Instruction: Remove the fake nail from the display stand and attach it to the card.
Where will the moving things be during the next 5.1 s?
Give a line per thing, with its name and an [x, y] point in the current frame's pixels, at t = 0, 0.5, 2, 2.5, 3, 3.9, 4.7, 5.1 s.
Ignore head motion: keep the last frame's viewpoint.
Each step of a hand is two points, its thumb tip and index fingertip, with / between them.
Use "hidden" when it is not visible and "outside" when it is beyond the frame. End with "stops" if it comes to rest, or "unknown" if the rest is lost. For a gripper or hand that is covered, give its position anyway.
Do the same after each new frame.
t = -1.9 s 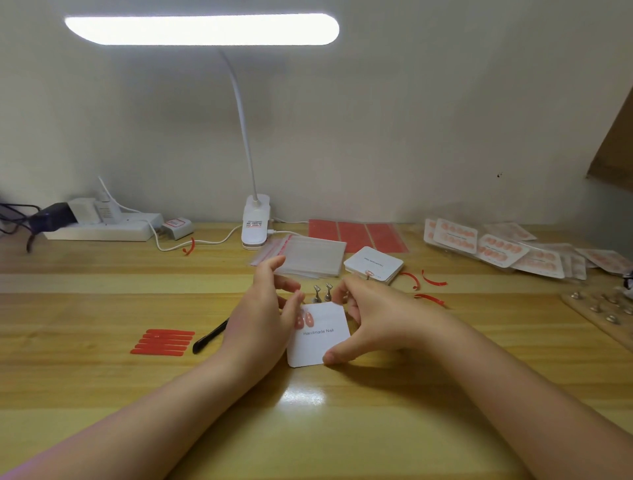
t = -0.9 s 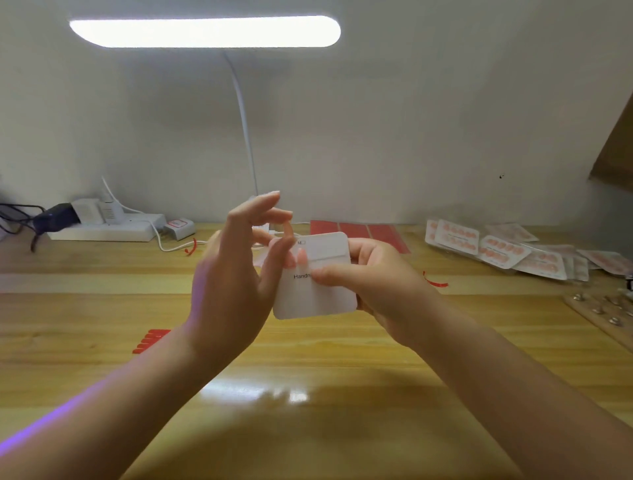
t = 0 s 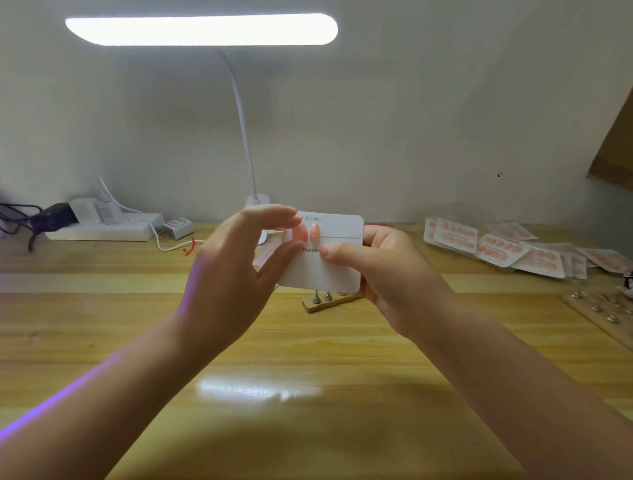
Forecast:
white nail display card: [320, 251] [316, 256] [303, 262] [301, 264] [308, 271] [324, 270] [324, 271] [332, 272]
pink fake nail: [300, 230] [296, 232] [306, 241] hidden hidden [327, 254] [328, 255] [336, 254]
left hand: [296, 240]/[288, 210] [294, 236]/[283, 202] [304, 243]/[296, 200] [305, 245]/[292, 199] [312, 254]/[305, 212] [316, 277]/[289, 214] [313, 278]/[291, 207] [309, 264]/[293, 216]
right hand: [320, 249]/[316, 245] [318, 255]/[313, 242] [305, 256]/[297, 249] [304, 258]/[294, 249] [315, 250]/[301, 256] [334, 244]/[319, 258] [330, 248]/[317, 255] [331, 250]/[325, 249]

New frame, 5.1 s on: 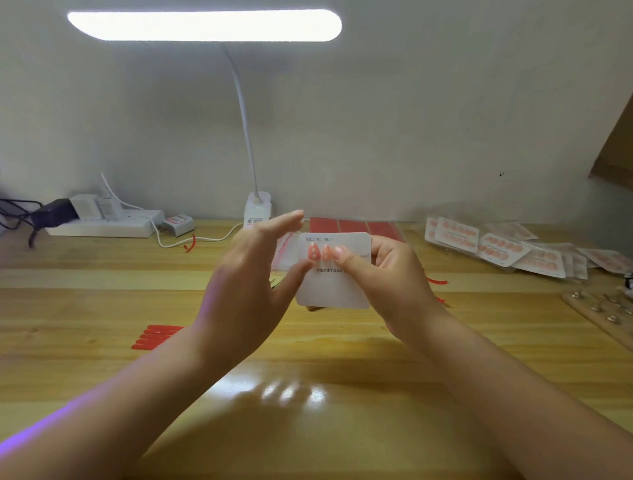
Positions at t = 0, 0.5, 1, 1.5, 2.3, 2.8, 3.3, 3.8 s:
white nail display card: [333, 270] [326, 267] [325, 266] [327, 266] [331, 261] [337, 276] [341, 283] [324, 283]
pink fake nail: [337, 252] [334, 249] [331, 246] [332, 245] [336, 243] [333, 252] [330, 260] [328, 268]
left hand: [311, 261]/[295, 213] [306, 254]/[301, 220] [301, 242]/[293, 211] [303, 238]/[302, 218] [297, 236]/[276, 200] [322, 265]/[302, 230] [326, 271]/[305, 234] [313, 265]/[290, 237]
right hand: [333, 248]/[326, 247] [319, 248]/[313, 246] [320, 249]/[315, 243] [319, 247]/[316, 243] [318, 248]/[315, 240] [317, 260]/[315, 254] [319, 264]/[321, 255] [334, 238]/[318, 266]

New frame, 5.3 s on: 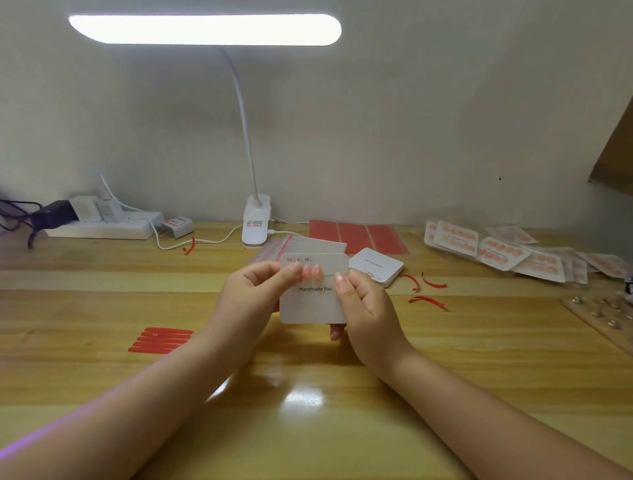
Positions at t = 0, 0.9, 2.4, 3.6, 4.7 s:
white nail display card: [315, 288] [309, 295] [328, 358] stops
pink fake nail: [318, 272] [312, 279] [336, 343] stops
small metal nail holder peg: hidden hidden [355, 285] [316, 291] [313, 292]
left hand: [310, 267]/[308, 275] [301, 274]/[309, 278] [332, 315]/[335, 295] [312, 298]/[308, 261] [307, 284]/[299, 264]
right hand: [337, 276]/[322, 292] [331, 277]/[317, 293] [351, 278]/[353, 288] [318, 295]/[318, 288] [321, 291]/[313, 289]

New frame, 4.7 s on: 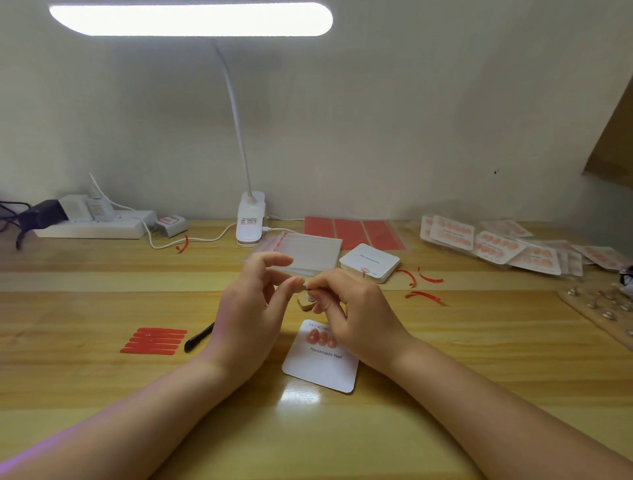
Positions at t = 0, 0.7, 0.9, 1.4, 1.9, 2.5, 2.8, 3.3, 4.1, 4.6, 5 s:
pink fake nail: [303, 285] [303, 248] [305, 244] [297, 245] [295, 247] [294, 249] [296, 250] [295, 249] [277, 240] [299, 270] [299, 273]
small metal nail holder peg: [309, 289] [309, 257] [310, 246] [307, 253] [303, 253] [306, 253] [311, 261] [307, 260] [357, 256] [350, 277] [352, 278]
left hand: [301, 281]/[293, 261] [313, 258]/[309, 209] [308, 251]/[300, 204] [298, 233]/[286, 207] [299, 233]/[282, 217] [299, 233]/[281, 216] [299, 234]/[280, 218] [299, 235]/[278, 223] [272, 227]/[256, 225] [297, 259]/[285, 258] [298, 262]/[288, 263]
right hand: [316, 288]/[308, 286] [308, 257]/[303, 259] [313, 256]/[302, 253] [312, 263]/[299, 260] [300, 262]/[308, 259] [311, 257]/[306, 275] [317, 251]/[309, 284] [301, 267]/[310, 285] [353, 259]/[351, 262] [344, 272]/[346, 284] [352, 272]/[350, 278]

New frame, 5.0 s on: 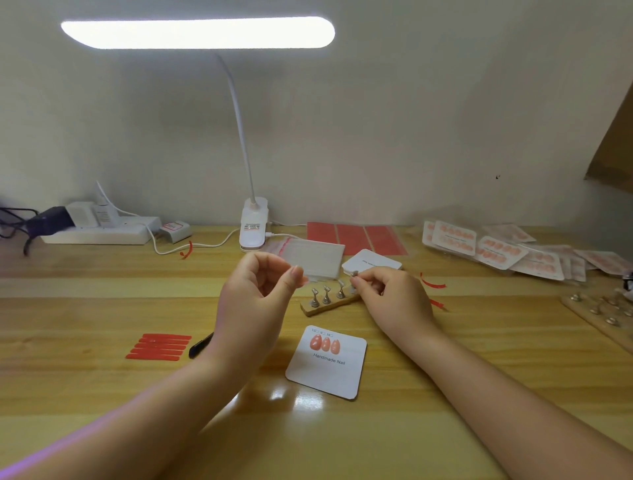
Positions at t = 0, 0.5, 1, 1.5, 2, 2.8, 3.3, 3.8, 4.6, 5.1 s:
white nail display card: [327, 361] [327, 361] [327, 361] [327, 361] [327, 361] [327, 361] [322, 361] [305, 353] [300, 258] [289, 270]
pink fake nail: [335, 346] [335, 346] [335, 346] [335, 346] [335, 346] [335, 346] [334, 348] [309, 336] [303, 241] hidden
pink fake nail: [303, 279] [300, 278] [305, 278] [308, 281] [301, 281] [312, 283] [305, 304] [298, 299] [281, 238] [299, 247]
left hand: [301, 269]/[292, 269] [301, 267]/[286, 265] [306, 271]/[292, 261] [312, 275]/[300, 263] [302, 267]/[288, 263] [320, 289]/[307, 251] [316, 306]/[308, 276] [305, 300]/[298, 267] [287, 244]/[274, 224] [303, 253]/[292, 240]
right hand: [354, 278]/[352, 284] [330, 274]/[333, 289] [304, 281]/[307, 287] [310, 286]/[312, 295] [303, 287]/[298, 284] [319, 283]/[321, 299] [325, 409]/[356, 347] [318, 392]/[317, 320] [320, 263]/[310, 265] [303, 264]/[304, 281]

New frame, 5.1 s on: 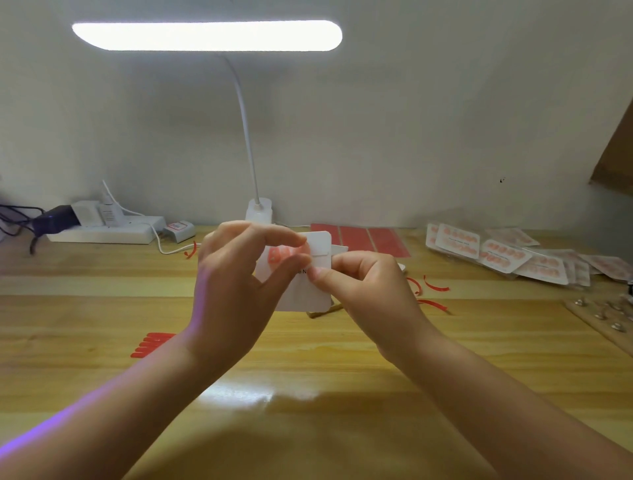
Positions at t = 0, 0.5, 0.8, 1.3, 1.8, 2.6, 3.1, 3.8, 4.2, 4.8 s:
white nail display card: [295, 271] [295, 274] [294, 276] [303, 268] [314, 289] [318, 307] [322, 309] [352, 352] [343, 353] [343, 355]
pink fake nail: hidden hidden hidden [306, 251] [317, 274] [321, 291] [323, 293] [349, 335] stops
pink fake nail: [305, 248] [307, 252] [307, 253] [316, 250] [327, 274] [331, 292] [331, 291] [357, 334] [354, 338] [355, 339]
left hand: [309, 255]/[297, 241] [306, 253]/[297, 249] [305, 255]/[298, 251] [294, 247]/[296, 225] [310, 278]/[290, 249] [313, 294]/[291, 263] [315, 296]/[295, 265] [341, 333]/[331, 316] [340, 337]/[337, 329] [342, 341]/[343, 319]
right hand: [308, 266]/[308, 283] [309, 264]/[319, 292] [311, 268]/[310, 288] [322, 269]/[321, 281] [331, 275]/[330, 293] [337, 281]/[338, 309] [328, 285]/[324, 291] [385, 278]/[388, 284] [367, 289]/[368, 275] [362, 288]/[366, 284]

